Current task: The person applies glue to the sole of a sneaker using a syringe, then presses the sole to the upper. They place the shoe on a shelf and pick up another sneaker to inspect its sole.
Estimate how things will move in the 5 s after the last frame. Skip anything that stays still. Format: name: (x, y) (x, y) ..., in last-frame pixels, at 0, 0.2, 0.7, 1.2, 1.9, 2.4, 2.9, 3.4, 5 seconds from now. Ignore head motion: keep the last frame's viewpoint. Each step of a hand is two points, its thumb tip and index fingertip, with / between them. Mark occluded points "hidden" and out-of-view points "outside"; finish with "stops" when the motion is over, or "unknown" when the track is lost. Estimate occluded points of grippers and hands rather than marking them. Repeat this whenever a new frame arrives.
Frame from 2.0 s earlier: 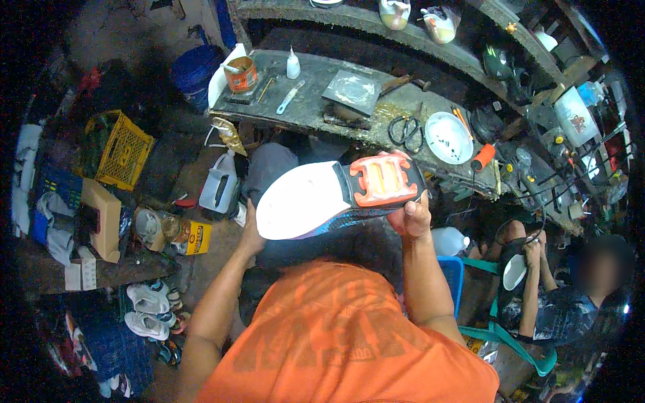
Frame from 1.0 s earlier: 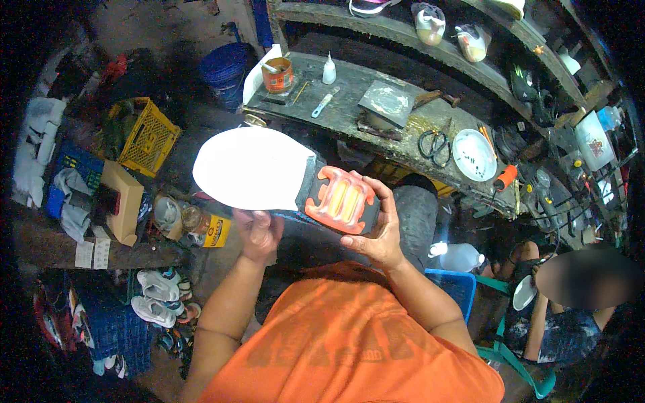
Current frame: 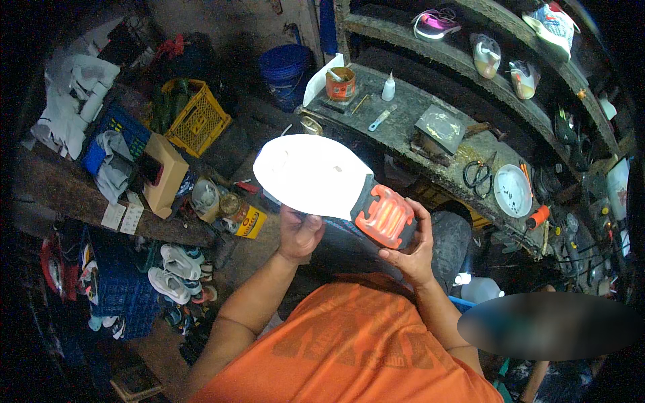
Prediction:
blue and purple sneaker with white and orange sole: (335, 191) (333, 192) (339, 170) (321, 63) (370, 6) stops
gray square plate: (441, 127) (441, 127) (441, 127) (441, 127) (441, 127) (441, 127) (441, 127) (441, 127) (459, 115)
left hand: (314, 216)/(314, 182) (312, 217)/(309, 181) (365, 234)/(347, 161) (328, 123)/(301, 97) (375, 21)/outside (363, 148)/(381, 157) (441, 257)/(461, 203) (368, 174)/(368, 168) (436, 157)/(419, 121)
right hand: (378, 254)/(405, 200) (376, 254)/(403, 200) (383, 244)/(382, 197) (377, 208)/(370, 185) (368, 220)/(368, 212) (411, 197)/(396, 193) (463, 190)/(433, 158) (438, 161)/(435, 157) (459, 131)/(468, 124)

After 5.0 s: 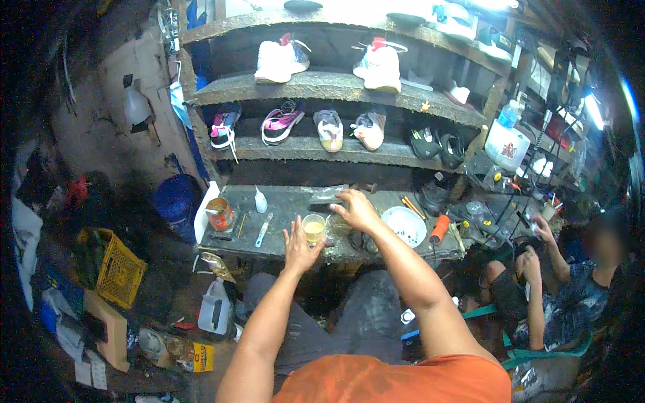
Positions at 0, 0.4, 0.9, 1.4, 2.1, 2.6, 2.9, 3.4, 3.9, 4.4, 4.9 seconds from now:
white sneaker with red lining and blue stripes: (378, 64) (378, 64) (379, 60) (304, 224) (277, 318) (280, 321) (283, 320) (297, 335) (307, 342) (302, 350) (304, 353)
left hand: (324, 239)/(296, 217) (272, 260)/(271, 261) (279, 287)/(255, 273) (218, 253)/(255, 228) (248, 304)/(251, 280) (256, 316)/(250, 286) (244, 309)/(236, 263) (319, 290)/(310, 272) (338, 302)/(329, 294) (338, 318)/(333, 306) (341, 321)/(337, 309)
right hand: (332, 208)/(337, 197) (401, 115)/(401, 111) (364, 75)/(382, 54) (349, 286)/(364, 239) (306, 313)/(304, 273) (306, 314)/(307, 280) (309, 315)/(311, 283) (327, 271)/(316, 288) (339, 293)/(332, 313) (344, 310)/(332, 321) (349, 315)/(336, 324)

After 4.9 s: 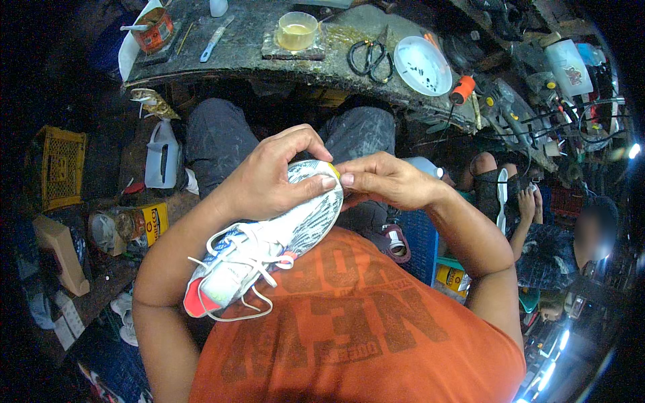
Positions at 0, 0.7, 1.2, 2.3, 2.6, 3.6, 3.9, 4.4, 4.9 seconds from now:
white sneaker with red lining and blue stripes: (266, 237) (274, 246) (274, 248) (275, 254) (275, 253) outside hidden hidden (45, 110)
left hand: (328, 184)/(321, 162) (332, 192)/(330, 169) (334, 194)/(330, 172) unknown
right hand: (343, 176)/(317, 186) (351, 183)/(326, 186) (349, 183)/(326, 190) (342, 190)/(337, 202) (350, 186)/(335, 198) outside unknown

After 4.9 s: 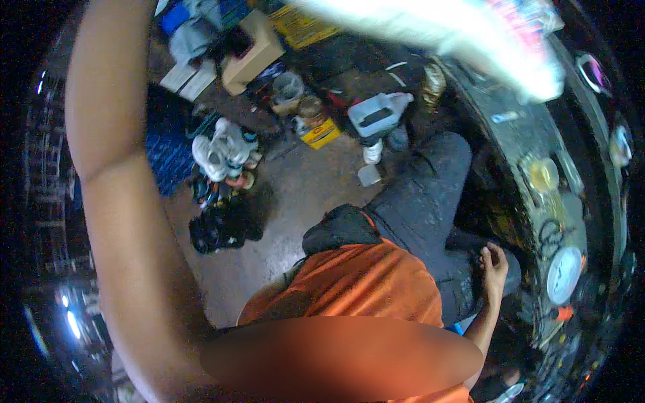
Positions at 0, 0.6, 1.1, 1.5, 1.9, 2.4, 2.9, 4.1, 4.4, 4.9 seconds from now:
white sneaker with red lining and blue stripes: (474, 40) (231, 185) (215, 131) (230, 136) (230, 136) (230, 136) (230, 136) hidden hidden hidden
white sneaker with red lining and blue stripes: (381, 72) (210, 194) (196, 140) (209, 138) (205, 146) (205, 146) (205, 146) hidden hidden hidden
left hand: outside (235, 196)/(224, 195) (224, 150)/(215, 143) (227, 156)/(206, 145) (238, 148)/(235, 148) (434, 145)/(431, 146) (481, 205)/(467, 196) (447, 169)/(447, 169) (462, 182)/(457, 177) (467, 188)/(466, 184)
right hand: (486, 247)/(488, 242) (501, 234)/(502, 235) (502, 239)/(503, 240) (504, 244)/(505, 244) (515, 244)/(514, 246) (520, 247)/(520, 248) (498, 234)/(501, 230) (494, 286)/(501, 280) (490, 275)/(494, 275) (457, 352)/(460, 353)

